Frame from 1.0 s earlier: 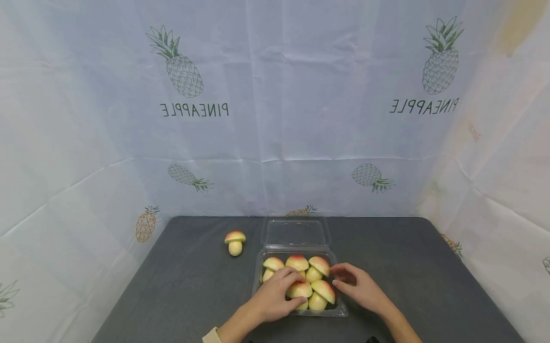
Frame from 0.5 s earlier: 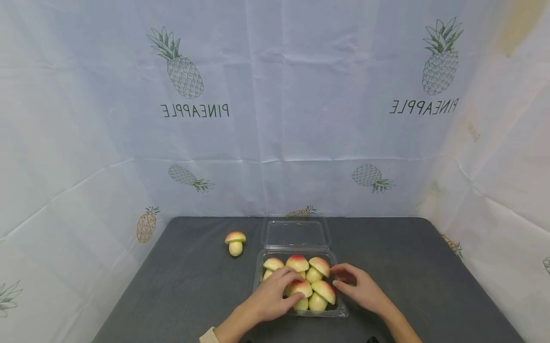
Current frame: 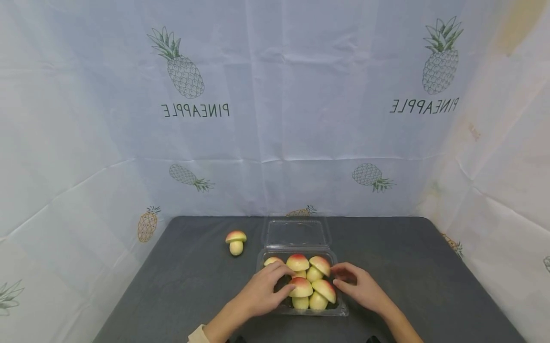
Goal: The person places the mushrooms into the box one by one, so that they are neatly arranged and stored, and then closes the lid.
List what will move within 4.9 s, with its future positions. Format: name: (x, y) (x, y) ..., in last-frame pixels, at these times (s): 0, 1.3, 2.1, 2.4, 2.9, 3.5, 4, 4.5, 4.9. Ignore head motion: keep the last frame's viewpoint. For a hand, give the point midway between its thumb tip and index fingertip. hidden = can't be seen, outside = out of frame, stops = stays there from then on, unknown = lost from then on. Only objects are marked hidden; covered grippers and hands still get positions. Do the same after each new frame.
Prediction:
left hand: (295, 285) (268, 263) (257, 251) (252, 243) (246, 235) (241, 231) (238, 231) (236, 232) (235, 235)

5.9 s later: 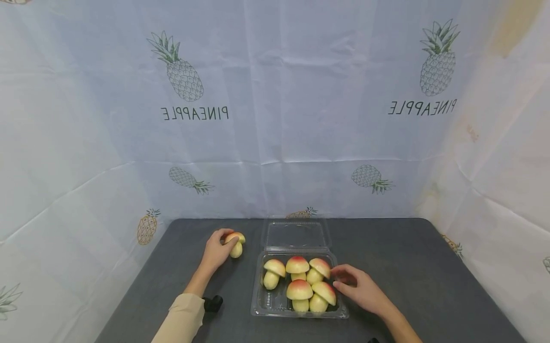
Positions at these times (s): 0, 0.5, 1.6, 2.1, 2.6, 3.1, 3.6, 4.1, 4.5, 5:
red-capped yellow toy mushroom: (235, 244) (237, 242) (248, 246) (252, 250) (258, 253) (265, 260) (268, 266) (271, 272) (273, 280) (274, 286)
left hand: (234, 236) (236, 236) (247, 240) (252, 244) (259, 248) (265, 256) (270, 263) (272, 269) (274, 276) (276, 284)

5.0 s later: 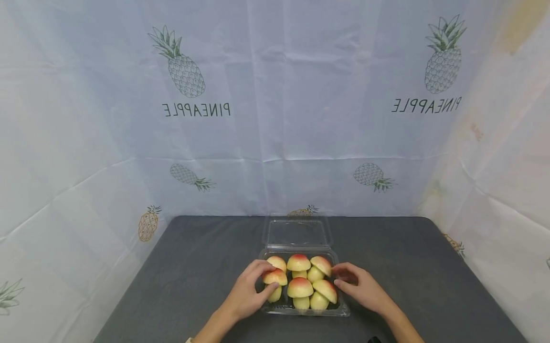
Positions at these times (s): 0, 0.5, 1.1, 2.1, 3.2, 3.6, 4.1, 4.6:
left hand: (277, 282) (278, 290) (278, 290) (272, 280) (262, 249) (262, 243) stops
right hand: (334, 279) (334, 278) (334, 280) (337, 274) (339, 252) (338, 245) (335, 241) (334, 243)

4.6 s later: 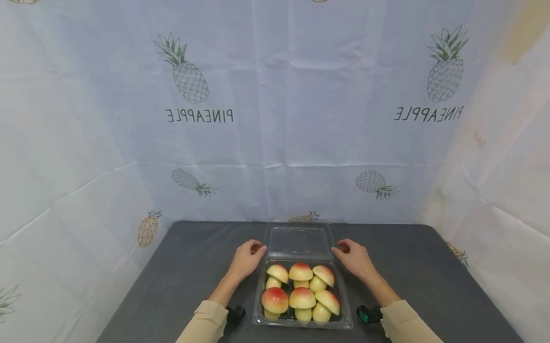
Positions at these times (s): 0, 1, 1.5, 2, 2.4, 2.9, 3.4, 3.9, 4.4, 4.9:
left hand: (264, 249) (264, 249) (264, 244) (263, 234) (262, 227) (259, 225) (256, 230) (256, 239) (256, 252) (256, 265)
right hand: (336, 250) (335, 250) (336, 245) (337, 237) (339, 233) (343, 230) (347, 233) (346, 241) (346, 253) (346, 265)

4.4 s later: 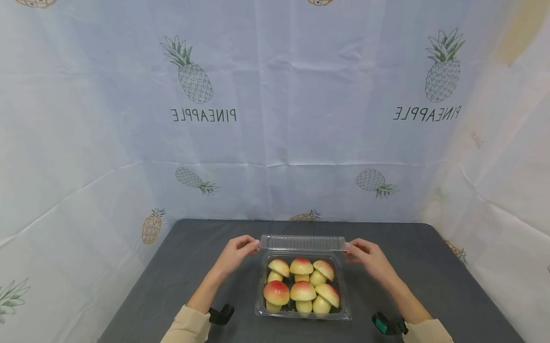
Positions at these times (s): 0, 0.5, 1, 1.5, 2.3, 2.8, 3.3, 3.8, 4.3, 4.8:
left hand: (258, 248) (258, 260) (261, 268) (262, 272) (263, 268) (263, 264) (262, 267) (261, 275) (262, 282) (263, 282)
right hand: (346, 250) (346, 261) (344, 271) (342, 275) (341, 271) (340, 271) (343, 283) stops

